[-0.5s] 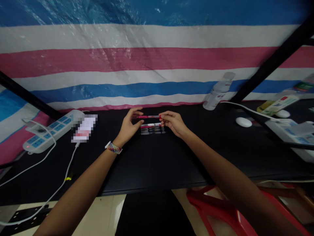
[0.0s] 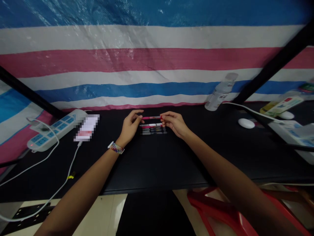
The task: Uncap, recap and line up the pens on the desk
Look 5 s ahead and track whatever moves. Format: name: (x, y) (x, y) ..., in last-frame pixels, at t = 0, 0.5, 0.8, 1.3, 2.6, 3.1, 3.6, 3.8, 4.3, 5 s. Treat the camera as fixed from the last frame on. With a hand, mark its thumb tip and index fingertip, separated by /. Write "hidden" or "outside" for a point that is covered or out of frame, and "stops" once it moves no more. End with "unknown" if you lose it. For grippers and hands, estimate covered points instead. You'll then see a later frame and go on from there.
left hand: (142, 116)/(144, 111) (145, 118)/(144, 110) (146, 118)/(145, 119) (146, 118)/(145, 115) (146, 117)/(145, 115) (146, 117)/(145, 115) (147, 117)/(146, 115) (147, 117)/(146, 115) (145, 118)/(146, 116) (144, 122)/(147, 122)
right hand: (161, 116)/(161, 115) (161, 116)/(161, 115) (161, 116)/(161, 116) (164, 112)/(161, 114) (167, 112)/(163, 109) (166, 113)/(164, 108) (167, 113)/(165, 109) (169, 111)/(165, 108) (164, 116)/(160, 115) (162, 121)/(158, 122)

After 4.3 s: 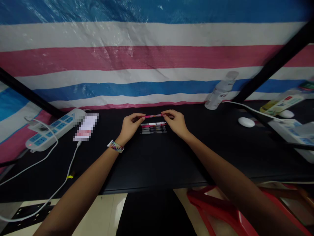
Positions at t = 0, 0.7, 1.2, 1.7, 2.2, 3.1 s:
red pen: (154, 116) (153, 121) stops
left hand: (145, 117)/(146, 115) (144, 121)/(146, 121) (143, 116)/(144, 115) (139, 113)/(142, 111) (141, 115)/(143, 115) (132, 116)/(132, 111)
right hand: (164, 115)/(160, 114) (162, 120)/(157, 121) (164, 116)/(160, 115) (162, 116)/(158, 112) (161, 120)/(157, 115) (171, 117)/(166, 113)

